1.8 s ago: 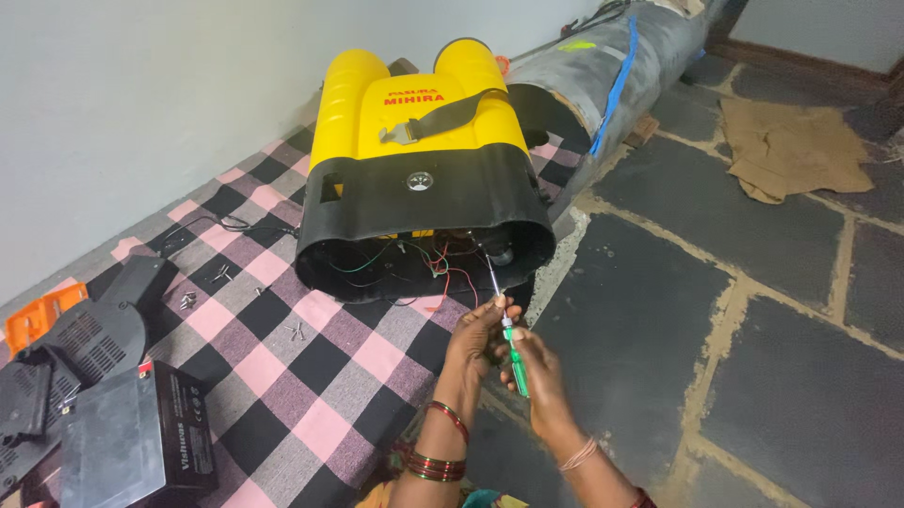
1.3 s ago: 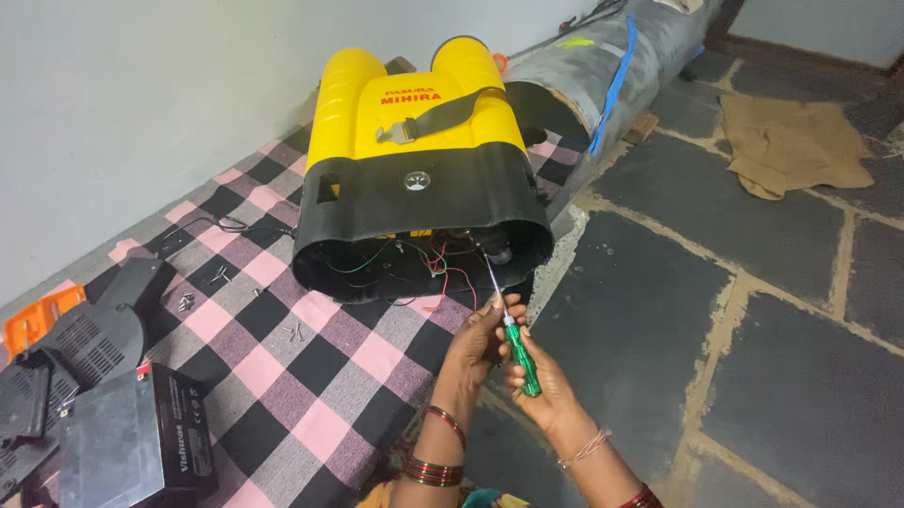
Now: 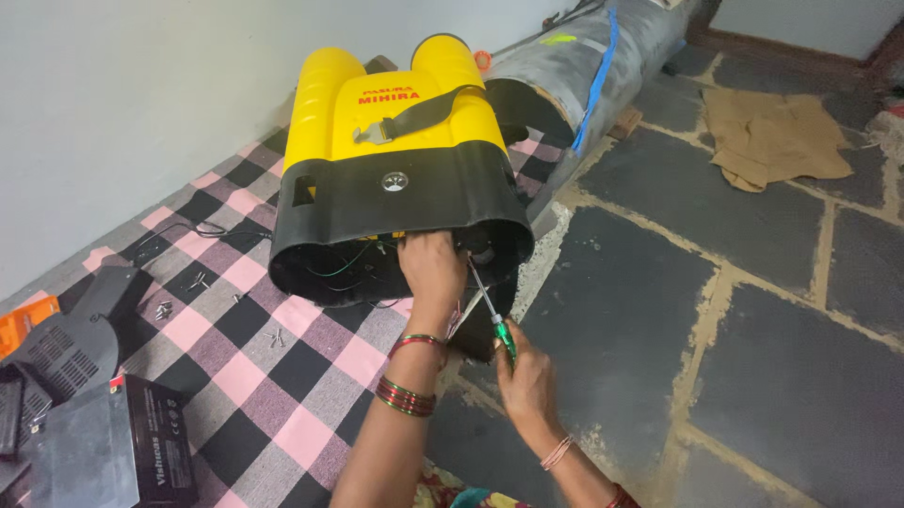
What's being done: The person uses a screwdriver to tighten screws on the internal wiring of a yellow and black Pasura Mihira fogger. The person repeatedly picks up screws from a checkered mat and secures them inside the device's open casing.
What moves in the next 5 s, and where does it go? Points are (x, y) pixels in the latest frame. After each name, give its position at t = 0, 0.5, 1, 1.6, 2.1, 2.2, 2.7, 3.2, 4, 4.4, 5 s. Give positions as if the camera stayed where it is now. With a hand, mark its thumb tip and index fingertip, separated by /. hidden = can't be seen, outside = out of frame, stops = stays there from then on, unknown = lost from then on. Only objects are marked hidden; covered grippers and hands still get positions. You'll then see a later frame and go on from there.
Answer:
left hand: (466, 256)/(449, 236) (456, 251)/(444, 237) (445, 250)/(443, 233) (446, 248)/(440, 235) (444, 249)/(442, 231) (444, 247)/(441, 227) (446, 246)/(444, 230) (449, 248)/(442, 230) (449, 251)/(441, 236) (446, 254)/(439, 245) (460, 252)/(444, 232)
right hand: (500, 348)/(509, 325) (500, 341)/(497, 323) (499, 342)/(506, 334) (503, 341)/(510, 327) (497, 340)/(509, 330) (498, 339)/(503, 338) (503, 337)/(511, 322) (507, 328)/(493, 333) (496, 339)/(497, 321) stops

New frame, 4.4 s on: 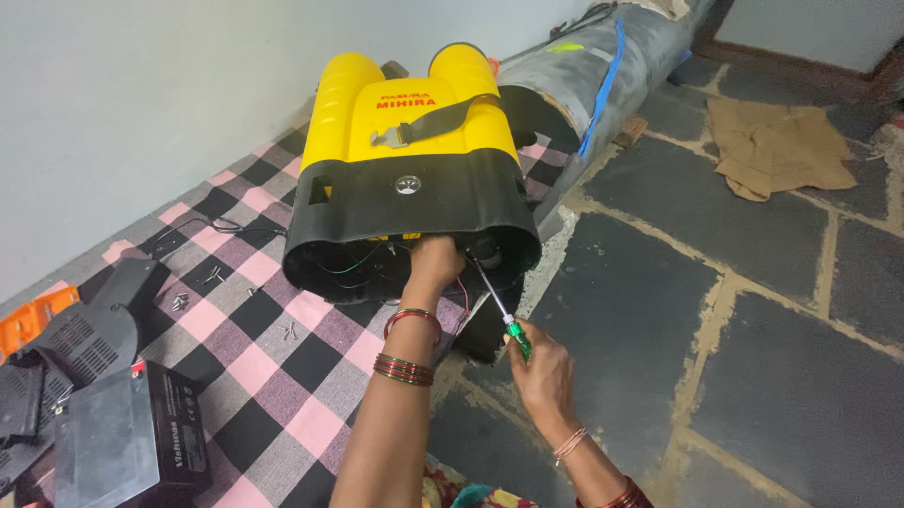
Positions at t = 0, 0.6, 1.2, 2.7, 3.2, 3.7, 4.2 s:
left hand: (455, 255)/(449, 246) (470, 253)/(454, 233) (465, 254)/(455, 239) (459, 252)/(451, 230) (477, 260)/(459, 233) stops
right hand: (510, 340)/(518, 323) (509, 337)/(509, 340) (506, 340)/(513, 323) stops

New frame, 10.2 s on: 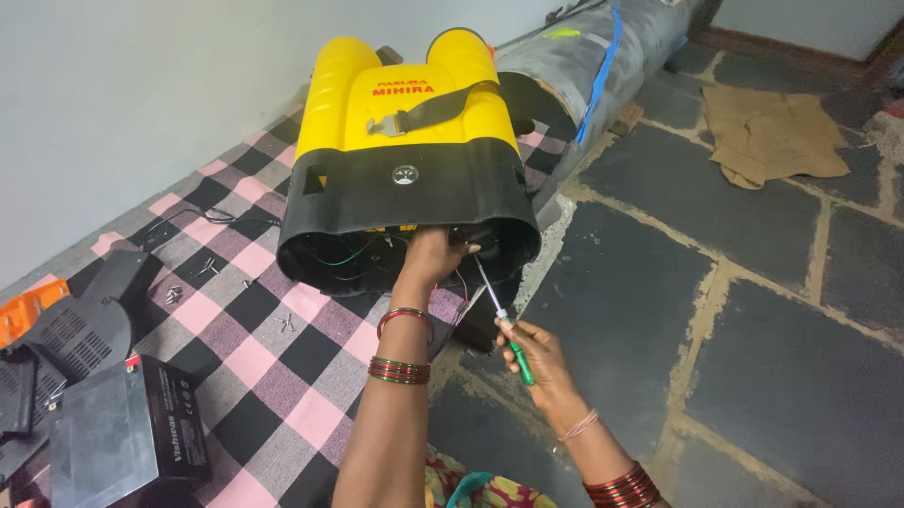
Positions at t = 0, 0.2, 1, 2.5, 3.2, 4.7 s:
green-handled screwdriver: (503, 316) (503, 315) (510, 311) (506, 313) (506, 314) (455, 358)
left hand: (476, 250)/(460, 225) (474, 246)/(459, 226) (484, 251)/(463, 219) (487, 246)/(476, 220) (487, 246)/(475, 223) (341, 294)/(338, 276)
right hand: (506, 329)/(497, 325) (508, 328)/(496, 324) (519, 341)/(524, 315) (503, 331)/(517, 317) (507, 325)/(501, 327) (462, 379)/(467, 358)

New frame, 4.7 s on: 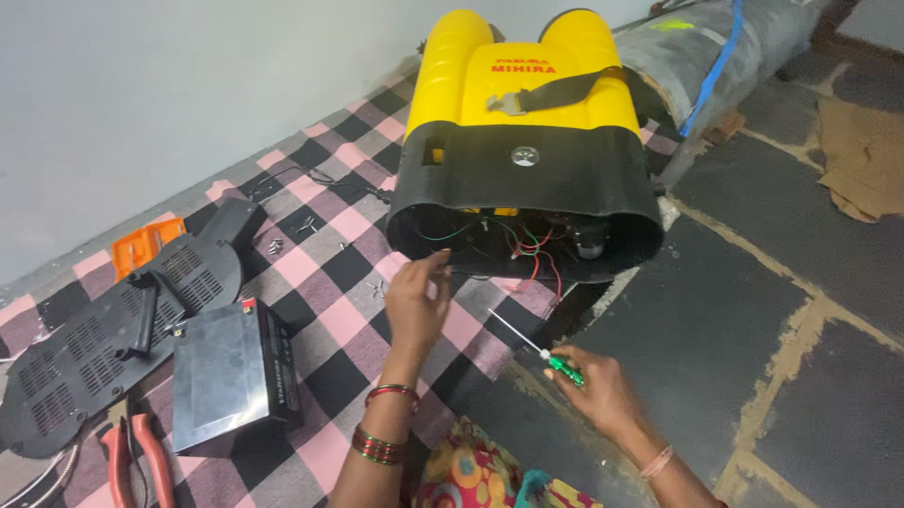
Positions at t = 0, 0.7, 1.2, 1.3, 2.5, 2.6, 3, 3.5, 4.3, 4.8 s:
green-handled screwdriver: (542, 353) (548, 350) (546, 350) (544, 350) (585, 321) (584, 323) stops
small silver screw: hidden hidden hidden (355, 277) (537, 258) (538, 259) (539, 263) stops
left hand: (445, 272)/(446, 255) (360, 292)/(367, 279) (356, 283)/(353, 279) (352, 283)/(349, 276) (526, 259)/(530, 254) (528, 262)/(531, 257) (531, 265)/(534, 259) stops
right hand: (549, 375)/(555, 355) (550, 373)/(563, 357) (550, 375)/(560, 357) (550, 373)/(557, 353) (586, 344)/(597, 329) (589, 344)/(595, 332) (585, 342)/(591, 332) stops

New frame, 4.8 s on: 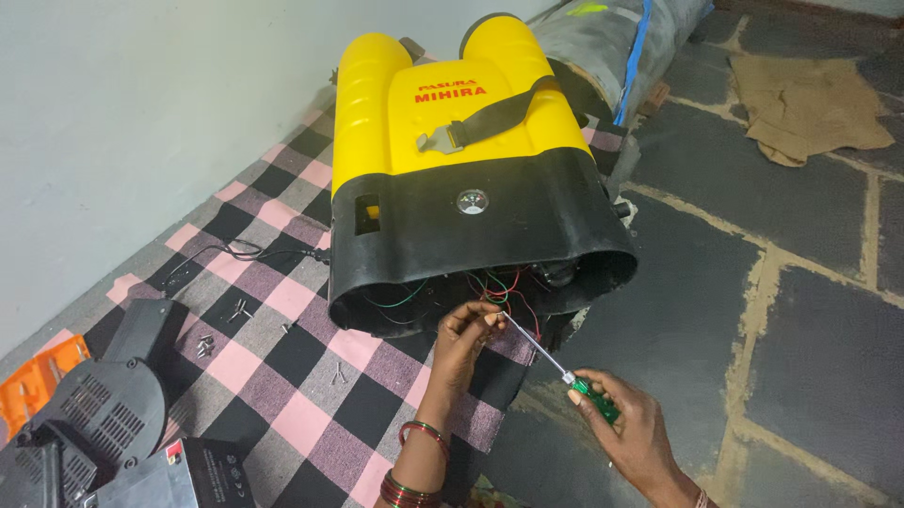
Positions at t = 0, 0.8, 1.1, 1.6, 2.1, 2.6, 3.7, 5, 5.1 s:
green-handled screwdriver: (564, 373) (558, 378) (560, 381) (578, 369) (587, 360) stops
small silver screw: (503, 313) (499, 318) (503, 308) (557, 282) (568, 273) (566, 269) (563, 268) (571, 266) (564, 264)
left hand: (491, 315)/(497, 310) (493, 314)/(493, 302) (497, 314)/(487, 304) (555, 292)/(540, 292) (566, 283)/(550, 285) (565, 281)/(547, 282) (558, 276)/(543, 280) (573, 292)/(580, 290) (572, 292)/(576, 291)
right hand: (574, 397)/(575, 382) (568, 405)/(569, 387) (568, 407)/(567, 386) (584, 408)/(584, 392) (594, 399)/(589, 369) (595, 393)/(596, 379) (593, 403)/(606, 360) (591, 381)/(583, 360) (585, 383)/(588, 366)

